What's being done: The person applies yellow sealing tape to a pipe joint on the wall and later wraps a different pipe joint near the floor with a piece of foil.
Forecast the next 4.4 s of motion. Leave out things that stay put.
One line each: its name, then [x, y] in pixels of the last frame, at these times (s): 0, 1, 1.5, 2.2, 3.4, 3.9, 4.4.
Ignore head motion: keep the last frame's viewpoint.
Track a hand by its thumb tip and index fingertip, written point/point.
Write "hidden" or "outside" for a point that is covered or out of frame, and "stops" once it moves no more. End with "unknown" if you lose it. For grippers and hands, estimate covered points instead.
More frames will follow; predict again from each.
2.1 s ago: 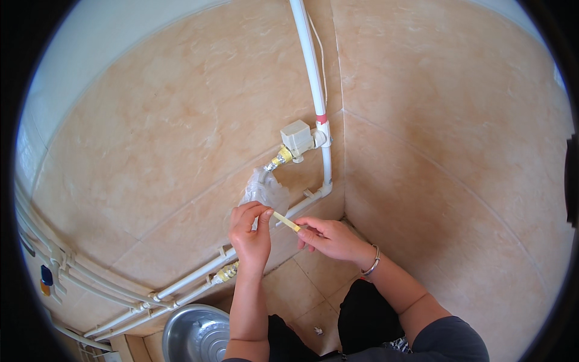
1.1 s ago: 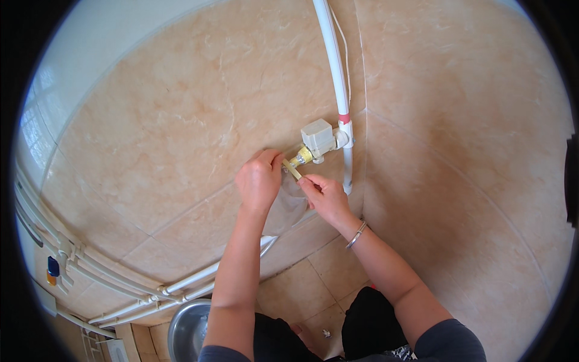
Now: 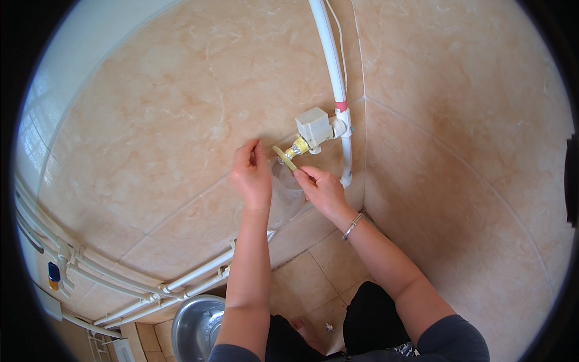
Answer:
yellow tape roll: [299, 173] [298, 168] [298, 165] [297, 160] [308, 164] [301, 159] [303, 159]
left hand: [264, 149]/[261, 144] [289, 165]/[285, 147] [288, 163]/[285, 148] [286, 161]/[286, 149] [284, 166]/[283, 144] [278, 168]/[273, 154] [277, 168]/[279, 156]
right hand: [298, 173]/[298, 177] [297, 169]/[297, 171] [295, 168]/[295, 165] [292, 164]/[292, 163] [305, 169]/[298, 158] stops

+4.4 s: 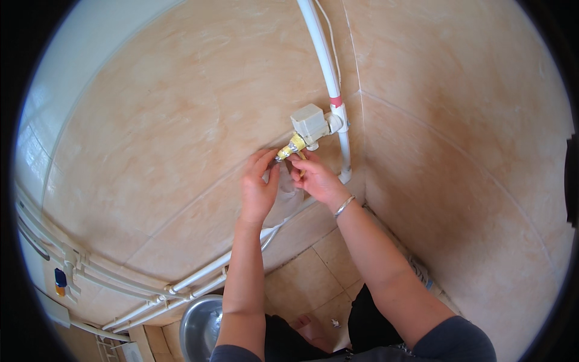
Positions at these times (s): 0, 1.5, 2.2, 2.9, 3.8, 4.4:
yellow tape roll: [301, 156] [284, 200] [294, 219] [299, 204] [304, 167] [299, 172]
left hand: [276, 165]/[276, 154] [276, 195]/[278, 192] [252, 200]/[253, 199] [261, 176]/[258, 176] [271, 138]/[270, 137] [266, 143]/[265, 143]
right hand: [296, 160]/[293, 153] [287, 207]/[275, 178] [292, 227]/[294, 217] [300, 206]/[303, 202] [303, 167]/[301, 169] [299, 172]/[299, 172]

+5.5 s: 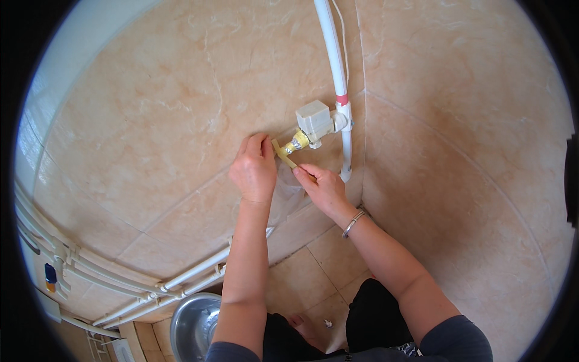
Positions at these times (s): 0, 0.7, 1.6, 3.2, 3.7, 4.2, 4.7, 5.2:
yellow tape roll: [298, 169] hidden hidden [299, 174] [330, 177] [286, 192] [337, 140] [360, 113]
translucent white plastic bag: [286, 190] [286, 190] [286, 190] [286, 190] [286, 190] [268, 184] [290, 157] [308, 132]
left hand: [268, 140]/[265, 137] [289, 160]/[285, 143] [284, 156]/[285, 140] [288, 156]/[287, 140] [247, 173]/[237, 170] [253, 175]/[259, 185] [279, 132]/[280, 117] [300, 93]/[298, 89]
right hand: [297, 171]/[298, 170] [296, 161]/[296, 157] [289, 156]/[286, 156] [296, 164]/[297, 173] [318, 185]/[320, 182] [283, 204]/[283, 186] [323, 137]/[326, 130] [346, 108]/[348, 105]

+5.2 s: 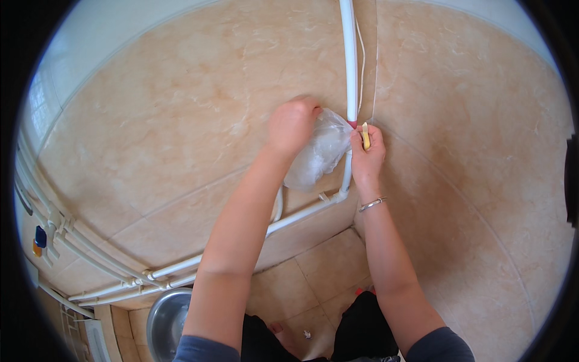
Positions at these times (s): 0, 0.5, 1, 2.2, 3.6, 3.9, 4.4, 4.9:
yellow tape roll: [365, 138] [365, 147] [359, 142] [359, 175] [342, 230] [343, 236] [347, 234] [351, 234]
translucent white plastic bag: [318, 149] [320, 156] [328, 158] [350, 151] stops
left hand: [316, 112]/[314, 109] [322, 120]/[323, 116] [334, 121]/[329, 117] [335, 165]/[334, 159] [332, 219]/[334, 216] [334, 223]/[334, 219] [338, 224]/[338, 219] [340, 233]/[341, 227]
right hand: [354, 132]/[357, 129] [355, 143]/[361, 142] [351, 141]/[358, 125] [351, 182]/[343, 160] [337, 238]/[338, 210] [334, 236]/[340, 209] [335, 239]/[344, 211] [344, 237]/[350, 213]

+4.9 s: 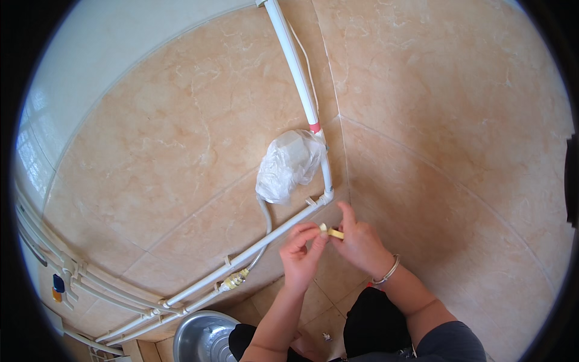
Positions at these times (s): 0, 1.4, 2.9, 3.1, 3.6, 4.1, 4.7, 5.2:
yellow tape roll: [336, 234] [329, 197] [311, 166] [312, 166] [312, 169] [312, 172] [318, 179] [307, 172]
left hand: [323, 236]/[323, 230] [287, 152]/[283, 152] [275, 127]/[263, 135] [272, 127]/[261, 133] [264, 128]/[259, 128] [295, 146]/[283, 132] [298, 148]/[284, 131] [298, 150]/[287, 129]
right hand: [330, 238]/[331, 215] [329, 188]/[323, 190] [309, 167]/[305, 156] [311, 167]/[306, 155] [310, 170]/[305, 159] [307, 171]/[303, 160] [311, 179]/[313, 175] [305, 169]/[306, 171]

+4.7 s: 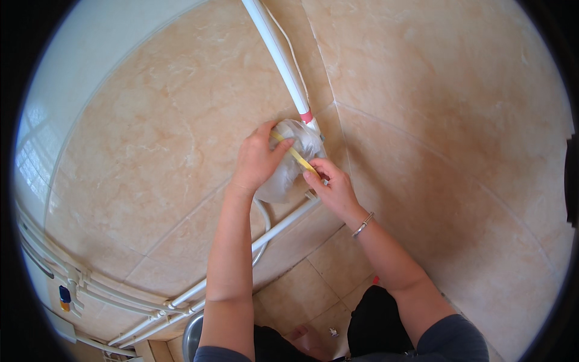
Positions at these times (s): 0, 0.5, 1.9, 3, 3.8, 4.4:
yellow tape roll: [314, 172] [304, 164] [309, 164] [323, 163] [354, 182] [379, 199]
translucent white plastic bag: [288, 163] [288, 160] [294, 150] [297, 152] [288, 158] [286, 159]
left hand: [290, 141]/[275, 124] [290, 143]/[277, 120] [293, 156]/[277, 122] [293, 159]/[279, 119] [283, 158]/[262, 118] [268, 253]/[266, 239]
right hand: [307, 173]/[309, 168] [301, 162]/[302, 163] [301, 163]/[301, 160] [324, 166]/[325, 164] [312, 176]/[304, 152] [378, 183]/[373, 189]

